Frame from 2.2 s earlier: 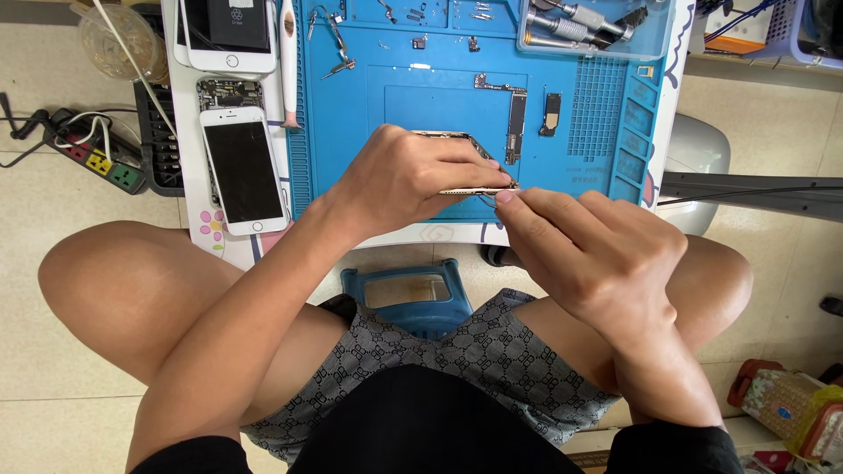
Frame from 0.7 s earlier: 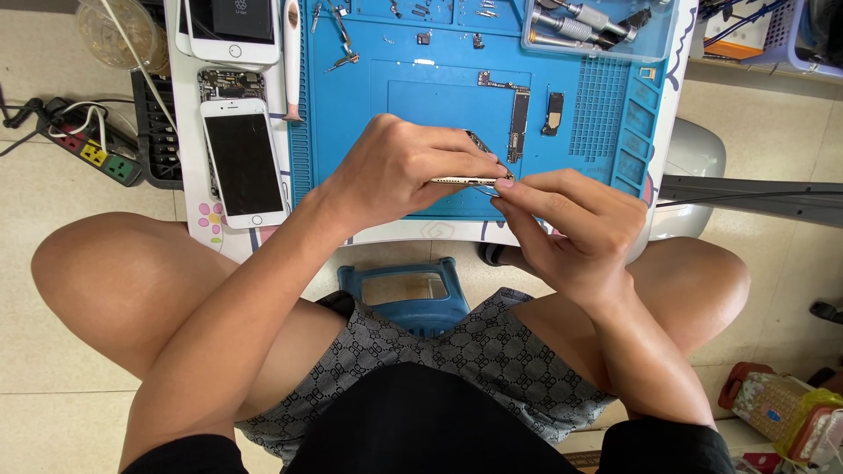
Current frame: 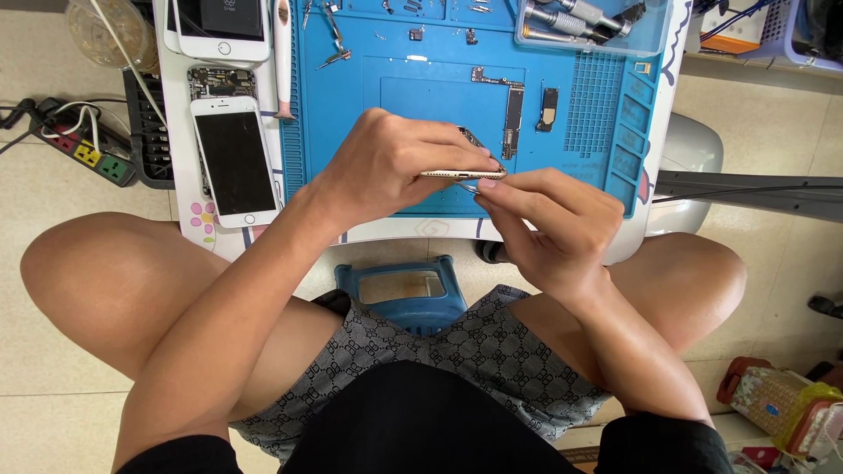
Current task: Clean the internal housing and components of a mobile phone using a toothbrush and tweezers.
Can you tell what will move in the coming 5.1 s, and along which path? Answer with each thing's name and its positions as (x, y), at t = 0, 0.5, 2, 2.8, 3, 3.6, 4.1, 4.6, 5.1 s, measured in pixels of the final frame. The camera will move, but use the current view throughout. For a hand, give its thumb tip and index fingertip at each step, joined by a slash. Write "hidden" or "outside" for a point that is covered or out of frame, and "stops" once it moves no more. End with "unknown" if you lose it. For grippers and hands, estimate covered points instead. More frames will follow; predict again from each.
gold iPhone housing: (464, 169) (462, 167) (465, 169) (461, 148) (469, 156) (468, 170) (480, 173) (469, 142) (474, 107)
metal tweezers: (474, 190) (484, 185) (547, 162) (616, 139) (598, 130) hidden hidden (647, 153) (647, 153)
white and pink toothbrush: (282, 46) (282, 46) (282, 46) (282, 46) (282, 46) (282, 46) (294, 16) (553, 9) (538, 177)
left hand: (465, 171)/(489, 172) (469, 170)/(490, 169) (470, 171)/(496, 171) (480, 148)/(489, 152) (479, 153)/(490, 152) (457, 183)/(493, 178) (470, 183)/(502, 178) (478, 151)/(500, 139) (484, 112)/(506, 103)
right hand: (483, 193)/(482, 187) (493, 191)/(498, 177) (552, 173)/(558, 157) (612, 141)/(618, 131) (600, 132)/(621, 114) (303, 63)/(337, 84) (303, 53)/(336, 62) (556, 55)/outside (533, 199)/(520, 158)

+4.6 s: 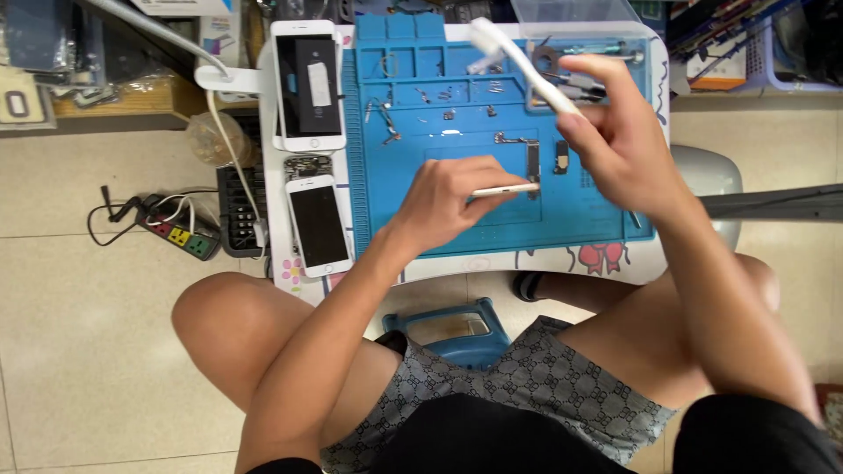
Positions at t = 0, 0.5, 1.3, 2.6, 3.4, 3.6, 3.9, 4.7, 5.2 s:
gold iPhone housing: (503, 190) (504, 164) (500, 164) (494, 169) (500, 181) (501, 171) (505, 163) (505, 167) (500, 174)
white and pink toothbrush: (553, 95) (565, 206) (558, 202) (571, 189) (580, 194) (567, 200) (560, 200) (553, 201) (553, 201)
left hand: (511, 195)/(527, 184) (512, 167)/(528, 158) (512, 160)/(523, 154) (508, 157)/(522, 157) (515, 169)/(527, 176) (514, 164)/(526, 166) (513, 157)/(529, 148) (515, 159)/(520, 165) (511, 165)/(521, 168)
right hand: (561, 121)/(564, 62) (560, 229)/(545, 197) (569, 223)/(542, 192) (576, 208)/(560, 181) (569, 196)/(554, 184) (560, 202)/(552, 185) (554, 204)/(546, 184) stops

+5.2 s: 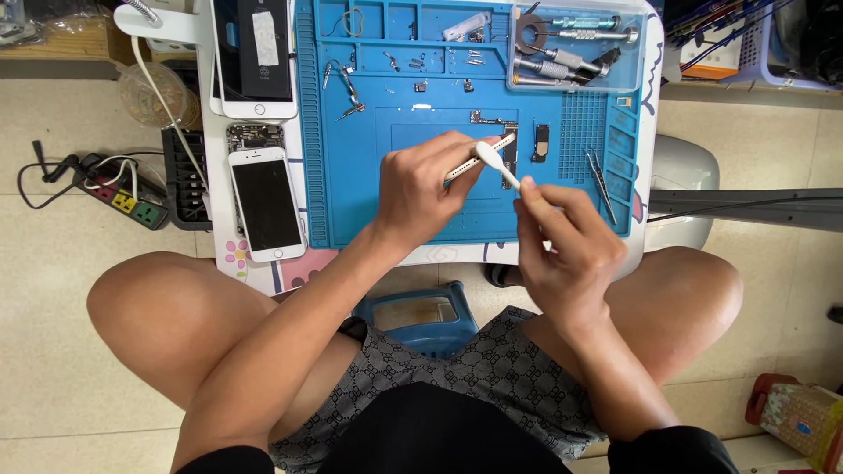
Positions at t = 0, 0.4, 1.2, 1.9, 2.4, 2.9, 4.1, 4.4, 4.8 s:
white and pink toothbrush: (527, 200) (516, 215) (523, 204) (540, 205) (536, 204) (538, 203) (519, 206) (519, 208) (545, 186)
right hand: (526, 196)/(518, 175) (507, 215)/(498, 195) (520, 203)/(511, 186) (538, 205)/(529, 188) (540, 206)/(530, 183) (542, 203)/(530, 179) (521, 205)/(512, 184) (522, 204)/(513, 184) (540, 186)/(538, 166)

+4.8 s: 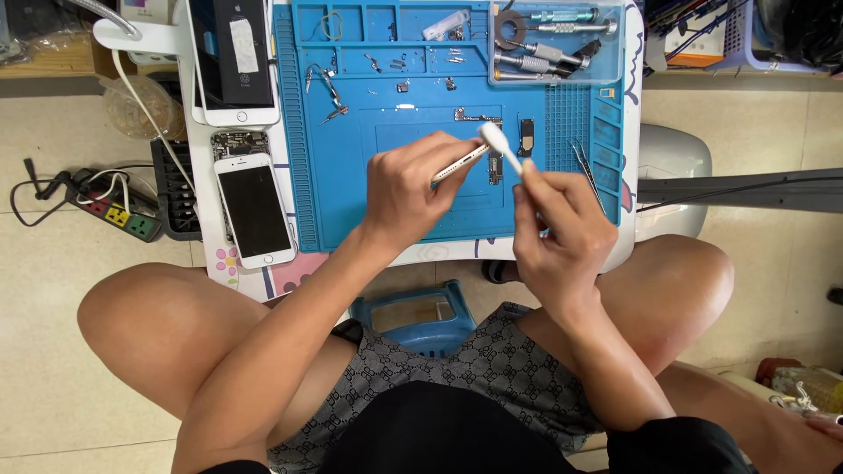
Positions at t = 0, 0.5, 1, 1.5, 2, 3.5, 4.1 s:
gold iPhone housing: (461, 162) (464, 173) (454, 188) (450, 174) (440, 158) (445, 113) (490, 81)
white and pink toothbrush: (529, 182) (554, 169) (562, 189) (565, 170) (546, 131) outside (780, 75)
left hand: (473, 149)/(483, 152) (472, 161)/(486, 161) (480, 179)/(490, 181) (458, 182)/(482, 153) (459, 170)/(454, 165) (461, 125)/(472, 105) (501, 86)/(518, 65)
right hand: (525, 182)/(521, 162) (550, 166)/(549, 146) (538, 172)/(516, 177) (516, 172)/(506, 161) (466, 129)/(493, 146) outside (698, 51)/outside

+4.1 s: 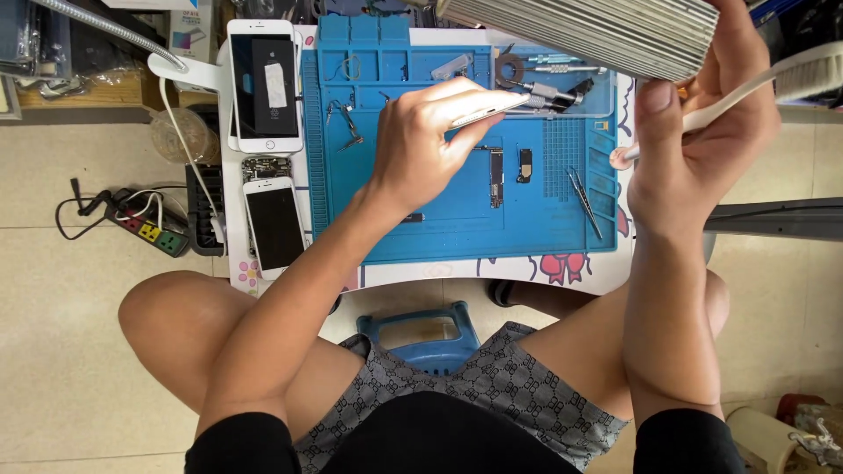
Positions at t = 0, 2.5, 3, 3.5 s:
gold iPhone housing: (487, 109) (440, 167) (461, 177) (467, 171)
white and pink toothbrush: (724, 103) hidden (589, 145) (535, 209)
left hand: (496, 114)/(510, 96) (449, 170)/(467, 162) (477, 187)/(486, 173) (477, 173)/(494, 172)

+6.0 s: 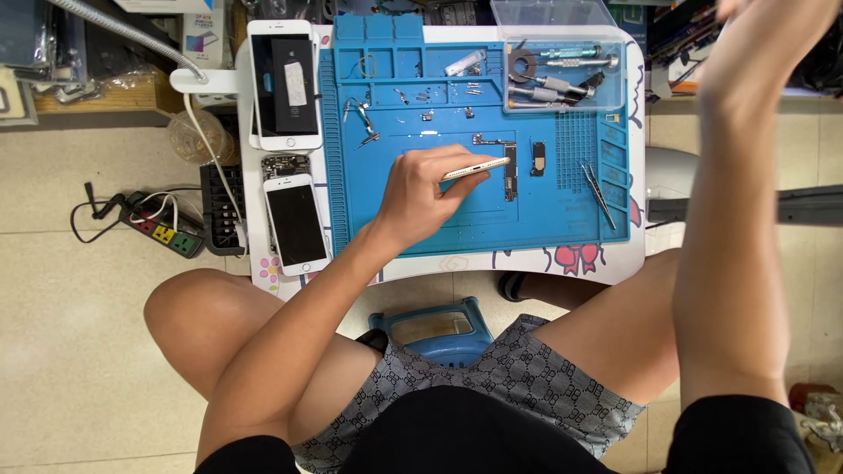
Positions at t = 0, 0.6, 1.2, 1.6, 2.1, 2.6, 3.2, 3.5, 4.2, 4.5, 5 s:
gold iPhone housing: (476, 169) (471, 166) (471, 177) (475, 167) (469, 165) (475, 243) (468, 244) (466, 245) (475, 265) (464, 264) (448, 217)
white and pink toothbrush: hidden (557, 190) (565, 189) (573, 178) (601, 165) (558, 190) (552, 190) (548, 189) (558, 142) (392, 125) (331, 121)
left hand: (482, 171)/(497, 163) (484, 162)/(500, 158) (486, 167)/(503, 161) (487, 162)/(503, 158) (478, 149)/(487, 146) (496, 213)/(499, 222) (493, 215)/(498, 222) (492, 219)/(500, 224) (490, 233)/(480, 240) (457, 204)/(475, 207) (415, 150)/(435, 161)

